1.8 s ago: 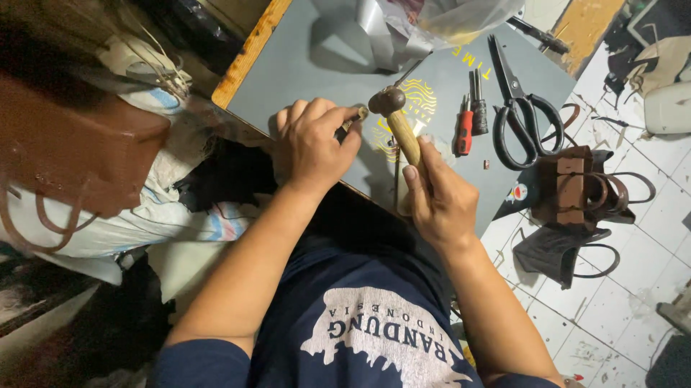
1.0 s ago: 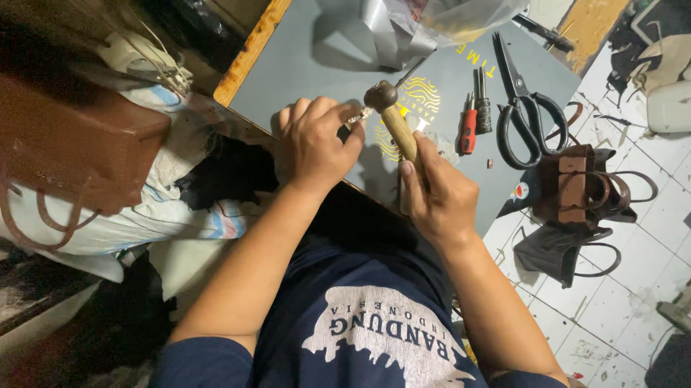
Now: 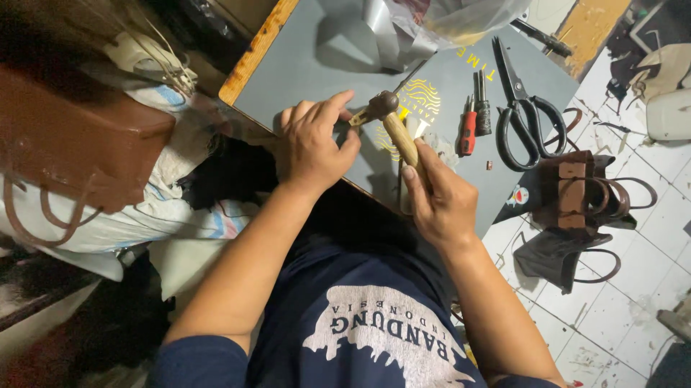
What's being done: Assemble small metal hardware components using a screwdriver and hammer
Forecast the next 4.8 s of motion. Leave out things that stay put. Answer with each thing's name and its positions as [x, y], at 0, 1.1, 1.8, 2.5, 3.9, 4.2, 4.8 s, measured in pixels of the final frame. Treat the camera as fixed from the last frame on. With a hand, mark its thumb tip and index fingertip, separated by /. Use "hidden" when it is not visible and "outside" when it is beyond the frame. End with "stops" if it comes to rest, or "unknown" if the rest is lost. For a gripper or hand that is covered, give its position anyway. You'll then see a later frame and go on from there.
wooden-handled hammer: [402, 140] [403, 132] [406, 135] [553, 110] [539, 100] stops
red-handled screwdriver: [468, 129] [468, 129] [468, 129] [468, 129] [458, 122] [404, 107] [388, 106]
small steel screwdriver bit: [471, 98] [471, 98] [471, 98] [471, 98] [430, 122] [382, 110] [372, 110]
left hand: [352, 135]/[353, 93] [354, 134]/[353, 97] [356, 131]/[356, 125] [365, 132]/[361, 100] [368, 124]/[362, 114] stops
right hand: [409, 170]/[416, 144] [407, 164]/[417, 138] [409, 163]/[418, 137] [542, 135]/[566, 114] [466, 124]/[468, 113] [402, 108]/[406, 94] [388, 104]/[392, 92]

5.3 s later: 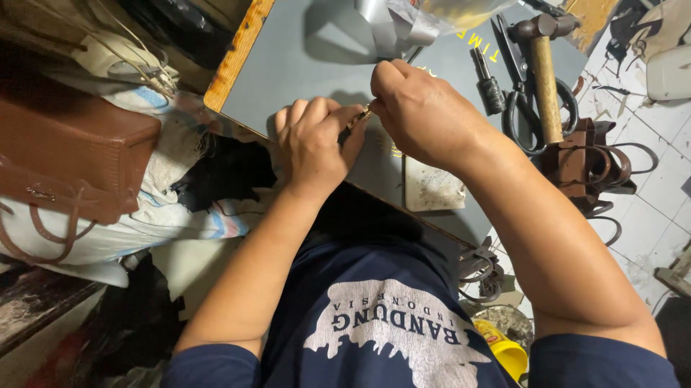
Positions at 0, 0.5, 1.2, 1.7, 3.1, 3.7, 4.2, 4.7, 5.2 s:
red-handled screwdriver: [375, 105] hidden hidden [440, 109] [511, 134] [499, 141] [498, 143] [496, 141] [515, 143]
small steel screwdriver bit: [366, 110] [372, 106] [391, 107] [404, 108] hidden hidden [439, 77] stops
left hand: [368, 119]/[362, 111] [370, 118]/[361, 112] [368, 119]/[360, 115] [374, 134]/[358, 93] [441, 86]/[439, 84] outside unknown
right hand: [376, 102]/[391, 98] [379, 93]/[410, 88] [367, 104]/[389, 99] [421, 113]/[430, 105] [510, 137]/[520, 140] [500, 149]/[503, 128] [500, 153]/[497, 128] [499, 153]/[496, 129] [510, 153]/[517, 132]

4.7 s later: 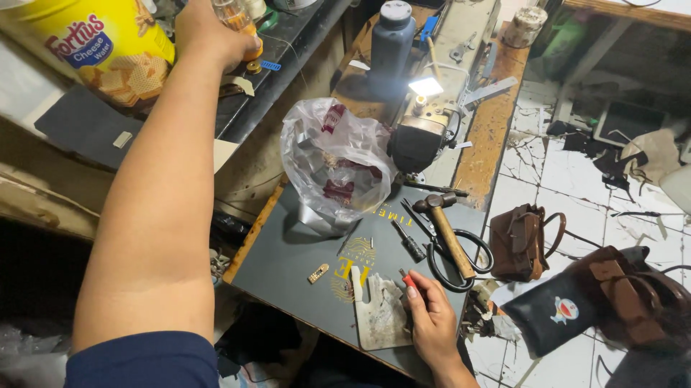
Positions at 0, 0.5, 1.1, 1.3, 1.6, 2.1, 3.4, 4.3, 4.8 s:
red-handled screwdriver: [409, 281] [424, 281] [414, 315] [409, 313] [409, 312] [404, 310] [427, 289] [462, 321] [467, 313]
orange screwdriver bit holder: [244, 34] [308, 67] [387, 302] [383, 302] [381, 301] [382, 301] [388, 301] [377, 289] [382, 206]
clear plastic cap: [230, 10] [306, 141] [396, 297] [393, 296] [395, 296] [390, 298] [404, 266] stops
small steel screwdriver bit: hidden hidden hidden hidden hidden hidden hidden [411, 292] [437, 285]
left hand: [259, 40]/[222, 15] [320, 75]/[291, 80] [394, 318]/[388, 271] [394, 315]/[381, 270] [395, 314]/[383, 271] [396, 313]/[383, 272] [393, 313]/[385, 286] [390, 302]/[374, 272] [390, 220]/[374, 199]
right hand: [412, 290]/[411, 272] [422, 290]/[426, 273] [391, 308]/[393, 282] [384, 302]/[386, 280] [381, 300]/[387, 281] [381, 304]/[383, 280] [404, 282]/[403, 261] [431, 298]/[436, 296] [439, 291]/[438, 290]

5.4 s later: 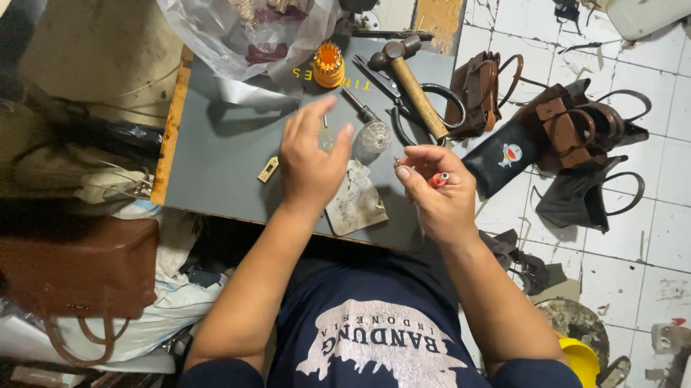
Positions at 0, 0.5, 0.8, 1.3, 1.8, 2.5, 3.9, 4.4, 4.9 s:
small gold metal clasp: [268, 169] [268, 169] [268, 169] [268, 169] [268, 169] [266, 172] [252, 171] stops
red-handled screwdriver: [437, 180] [362, 203] [356, 207] [351, 202] [347, 200] [275, 163] hidden hidden hidden
small steel screwdriver bit: [397, 161] [341, 192] [327, 192] [325, 193] [313, 198] [261, 168] [265, 163] [267, 162] hidden
left hand: [348, 127]/[334, 99] [334, 188]/[339, 183] [322, 190]/[331, 187] [323, 194]/[328, 187] [303, 201]/[305, 193] [264, 177]/[256, 171] [234, 175]/[245, 176] stops
right hand: [399, 170]/[405, 153] [354, 212]/[360, 192] [348, 213]/[346, 197] [344, 212]/[342, 196] [342, 205]/[347, 191] [280, 167]/[273, 163] [273, 158]/[276, 152] [273, 160]/[280, 151] [266, 165]/[266, 156]

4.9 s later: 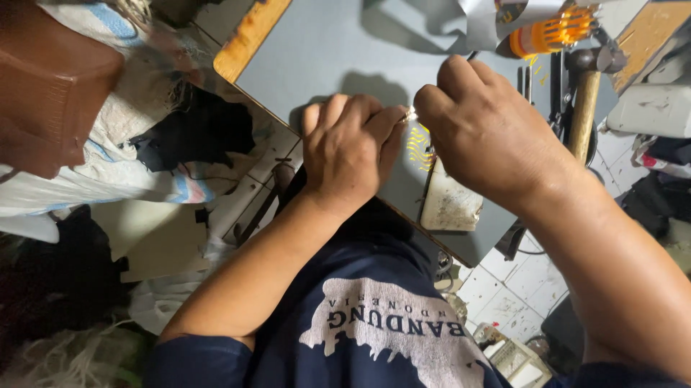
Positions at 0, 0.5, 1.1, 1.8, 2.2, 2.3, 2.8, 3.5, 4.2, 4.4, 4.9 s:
right hand: [427, 123]/[440, 114] [425, 107]/[437, 93] [431, 105]/[472, 117] [430, 115]/[451, 120] [431, 113]/[447, 110] [429, 111]/[438, 108] [431, 112]/[441, 116] [427, 114]/[441, 103] [434, 111]/[450, 93] [429, 114]/[444, 98] [436, 116]/[456, 119]

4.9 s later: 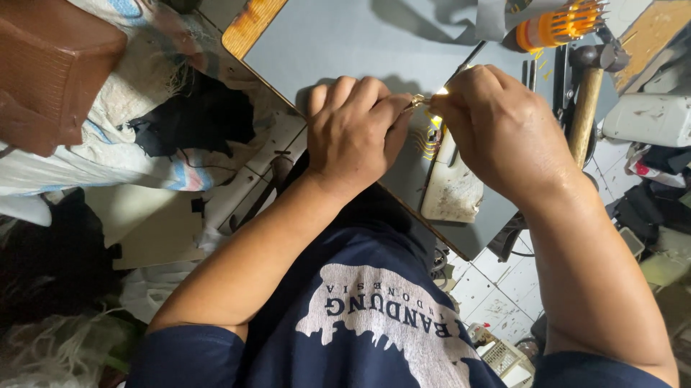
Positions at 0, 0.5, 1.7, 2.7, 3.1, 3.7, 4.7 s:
red-handled screwdriver: [439, 99] [440, 99] [440, 97] [439, 110] [437, 113] [431, 107] [426, 103]
small steel screwdriver bit: [425, 100] [426, 99] [424, 99] [411, 111] [408, 110] hidden hidden
left hand: [419, 110]/[403, 107] [419, 108]/[404, 104] [419, 110]/[405, 104] [405, 117]/[396, 107] stops
right hand: [443, 102]/[462, 105] [443, 103]/[458, 100] [441, 103]/[447, 89] [418, 114]/[428, 107] [419, 115]/[421, 112] [415, 112]/[433, 102] [415, 110]/[429, 98]

